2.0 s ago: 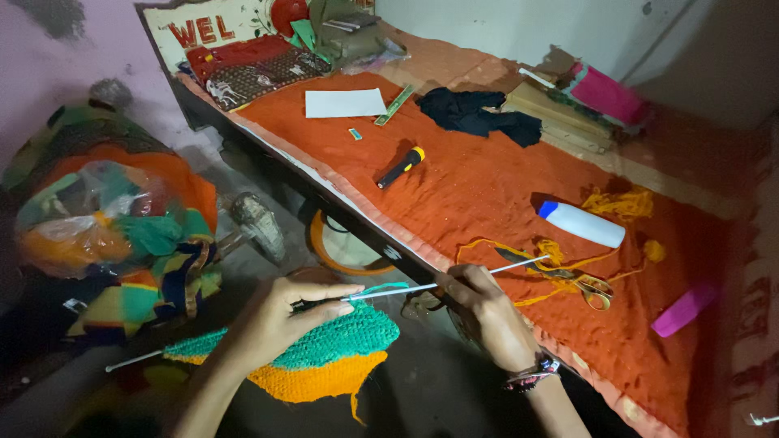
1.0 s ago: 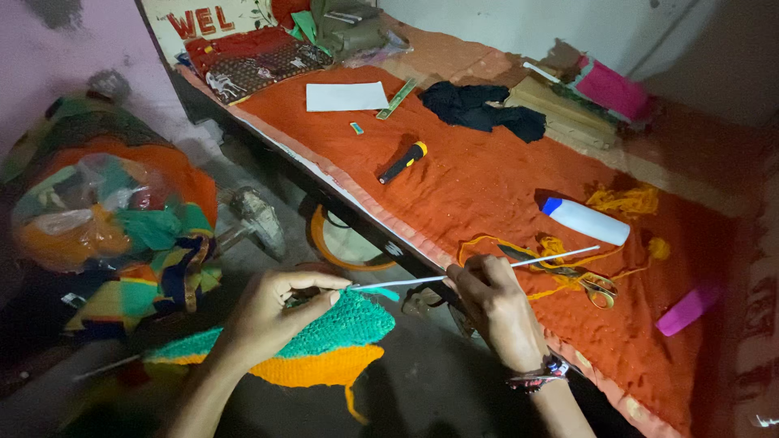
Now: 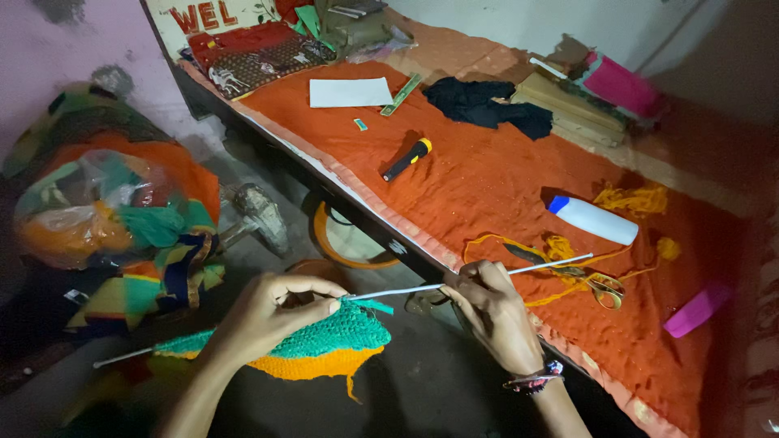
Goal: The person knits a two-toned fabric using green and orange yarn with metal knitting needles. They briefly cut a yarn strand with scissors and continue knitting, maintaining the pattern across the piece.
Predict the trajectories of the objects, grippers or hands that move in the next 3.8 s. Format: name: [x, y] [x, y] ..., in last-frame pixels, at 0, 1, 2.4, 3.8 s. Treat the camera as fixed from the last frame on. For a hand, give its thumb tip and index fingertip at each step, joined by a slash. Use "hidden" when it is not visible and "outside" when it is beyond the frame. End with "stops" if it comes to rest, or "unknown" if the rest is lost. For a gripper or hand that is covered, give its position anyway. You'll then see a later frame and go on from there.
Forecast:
green and orange knitted fabric: [326, 341] [338, 341] [365, 327] [362, 319]
metal knitting needle: [465, 280] [432, 291] [420, 289] [409, 278]
metal knitting needle: [219, 331] [230, 323] [290, 345] [296, 328]
orange yarn strand: [557, 293] [557, 295] [555, 284] [520, 273]
left hand: [336, 310]/[343, 294] [348, 318]/[358, 293] [368, 296]/[375, 276] [360, 301]/[366, 284]
right hand: [446, 296]/[449, 279] [441, 298]/[438, 296] [485, 303]/[475, 296] [392, 302]/[392, 296]

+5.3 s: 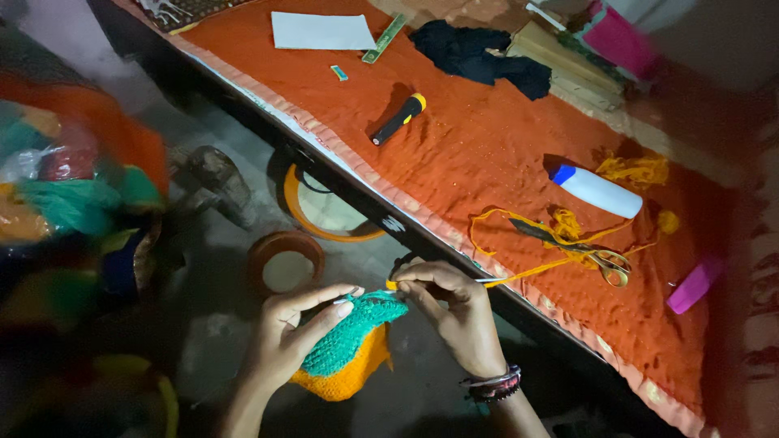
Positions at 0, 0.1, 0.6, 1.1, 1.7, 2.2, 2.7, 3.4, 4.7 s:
green and orange knitted fabric: [347, 341] [348, 341] [347, 343] [345, 343] [343, 339] [344, 338] [344, 338] [345, 331] [333, 322]
metal knitting needle: [481, 281] [485, 281] [487, 290] [473, 282] [383, 295] hidden hidden [383, 270] [347, 261]
left hand: [345, 310]/[355, 289] [346, 310]/[355, 291] [345, 307]/[356, 288] [349, 308]/[359, 288] [353, 310]/[361, 292] [355, 309]/[363, 289] [357, 306]/[363, 288] [359, 299]/[360, 280] [336, 287]/[333, 271]
right hand: [407, 289]/[401, 278] [409, 291]/[406, 278] [393, 312]/[386, 285] [400, 306]/[392, 293] [410, 298]/[397, 286] [405, 307]/[393, 289] [404, 293]/[390, 278] [405, 289]/[391, 283] [493, 261]/[491, 256]

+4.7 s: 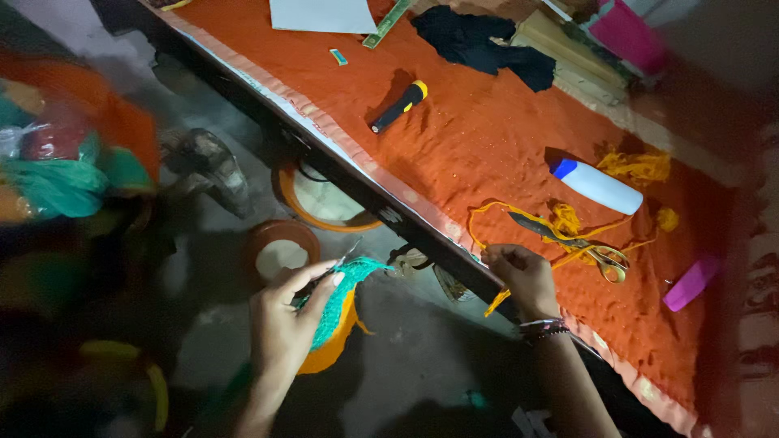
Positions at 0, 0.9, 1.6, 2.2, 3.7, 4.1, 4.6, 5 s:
green and orange knitted fabric: [332, 314] [341, 315] [338, 319] [338, 321] [302, 315] [313, 316] stops
metal knitting needle: [348, 252] [370, 257] [371, 257] [373, 257] [330, 247] [343, 249] stops
metal knitting needle: [278, 338] [277, 337] [263, 338] [249, 348] [213, 351] [226, 345] stops
orange yarn strand: [562, 259] [559, 262] [539, 257] [533, 258] [523, 273] stops
left hand: [337, 278]/[334, 261] [342, 285]/[342, 267] [350, 289]/[350, 268] [352, 288]/[353, 267] [309, 278]/[309, 255] [326, 280]/[327, 260] [328, 280]/[328, 258] [332, 280]/[332, 260]
right hand: [494, 257]/[491, 252] [437, 248]/[431, 242] [389, 267]/[381, 256] [381, 274]/[373, 262] [350, 277]/[339, 262] [374, 276]/[362, 268] [383, 266]/[375, 259] [373, 269]/[367, 262]

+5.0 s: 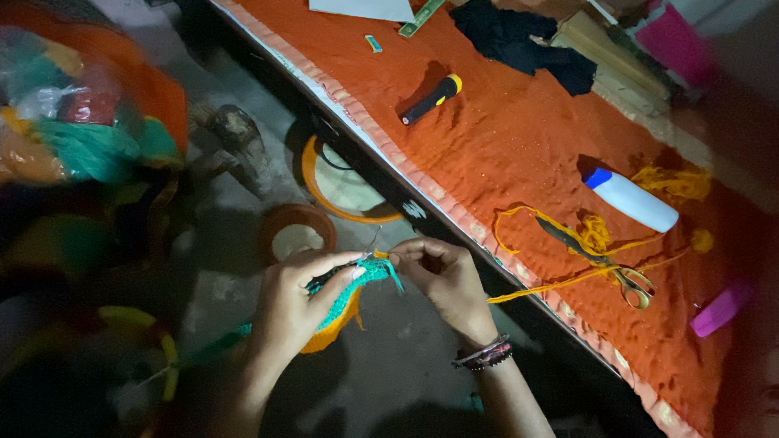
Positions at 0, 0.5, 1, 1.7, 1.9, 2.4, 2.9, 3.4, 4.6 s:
green and orange knitted fabric: [338, 305] [338, 307] [337, 307] [339, 306] [338, 306] [340, 307] [340, 306] [341, 275] [255, 353]
metal knitting needle: [374, 240] [372, 241] [371, 242] [370, 242] [371, 241] hidden hidden hidden [296, 233]
metal knitting needle: [251, 324] [251, 324] [250, 324] [248, 324] [247, 324] [247, 328] [247, 327] [246, 336] [247, 358]
orange yarn strand: [557, 285] [556, 284] [555, 284] [554, 284] [556, 284] [556, 285] [555, 285] [553, 284] [541, 276]
left hand: [357, 270]/[357, 249] [356, 270]/[358, 249] [356, 271]/[357, 250] [357, 270]/[358, 251] [356, 271]/[359, 253] [357, 270]/[360, 250] [355, 267]/[358, 250] [360, 263]/[358, 249] [354, 272]/[350, 266]
right hand: [396, 262]/[390, 255] [395, 269]/[384, 257] [394, 273]/[382, 261] [386, 268]/[380, 259] [386, 271]/[383, 259] [388, 273]/[384, 257] [386, 268]/[384, 262] [385, 262]/[378, 251] [374, 274]/[361, 258]

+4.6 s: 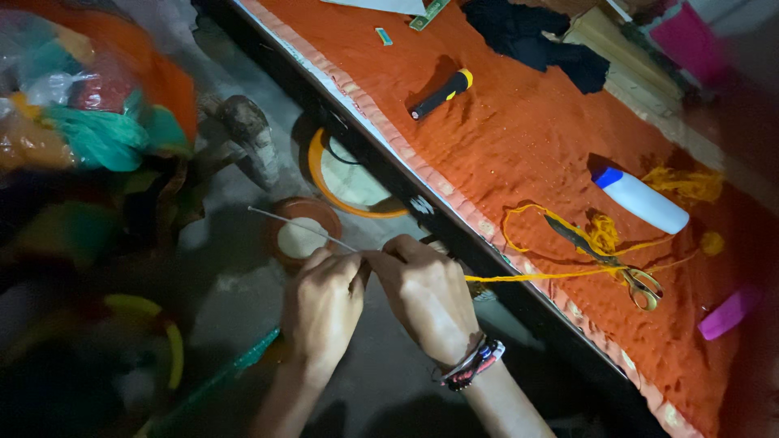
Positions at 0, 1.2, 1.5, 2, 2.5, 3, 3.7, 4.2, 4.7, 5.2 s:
green and orange knitted fabric: [262, 348] [359, 341] [364, 349] [348, 342] [360, 317] [365, 304] [368, 324] [368, 324] [361, 327] [367, 318]
metal knitting needle: [304, 227] hidden hidden [463, 237] [480, 254] [496, 274] [484, 249] [469, 255] [480, 248] [485, 245]
metal knitting needle: [253, 353] [280, 326] [280, 326] [279, 335] [257, 344] [265, 344] [279, 324] [275, 317] [269, 325] [264, 323]
orange yarn strand: [554, 276] [572, 281] [573, 287] [568, 285] [565, 286] [567, 285] stops
left hand: [362, 269]/[358, 262] [391, 315]/[398, 298] [393, 320]/[403, 305] [381, 307]/[394, 287] [378, 278]/[374, 270] [377, 268]/[377, 252] [377, 294]/[390, 280] [381, 297]/[397, 279] [380, 294]/[392, 275] [380, 288]/[387, 269]
right hand: [384, 270]/[370, 254] [416, 305]/[413, 297] [415, 311]/[414, 310] [416, 298]/[411, 291] [407, 281]/[404, 272] [410, 271]/[406, 266] [423, 287]/[418, 283] [420, 294]/[412, 287] [423, 283]/[418, 280] [420, 281]/[424, 274]

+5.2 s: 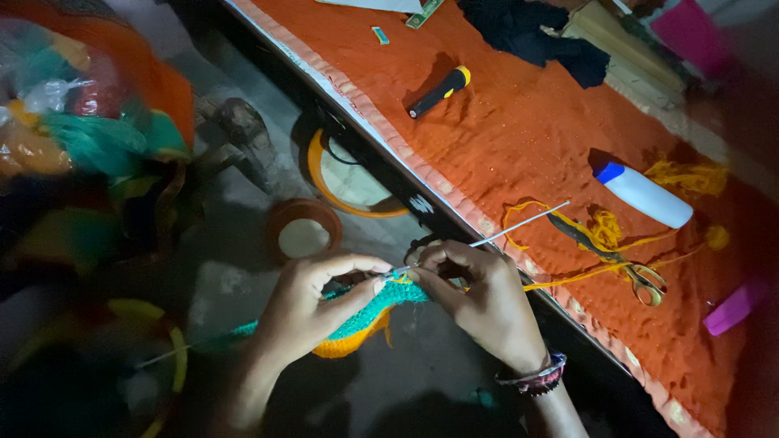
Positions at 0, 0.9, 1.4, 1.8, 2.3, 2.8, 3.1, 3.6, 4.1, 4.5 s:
metal knitting needle: [481, 241] [485, 241] [484, 238] [479, 242] [474, 237] [427, 248] [440, 249] [414, 263] [490, 234] [467, 248]
metal knitting needle: [262, 322] [266, 325] [272, 320] [281, 315] [278, 333] [281, 327] [277, 320] [277, 315] [257, 319] [259, 318]
right hand: [416, 278]/[421, 271] [419, 275]/[422, 265] [420, 275]/[422, 261] [418, 274]/[417, 265] [419, 276]/[423, 270] [434, 268]/[431, 256] [436, 264]/[441, 250] [427, 274]/[409, 233] [429, 274]/[405, 239] [425, 288]/[393, 250]

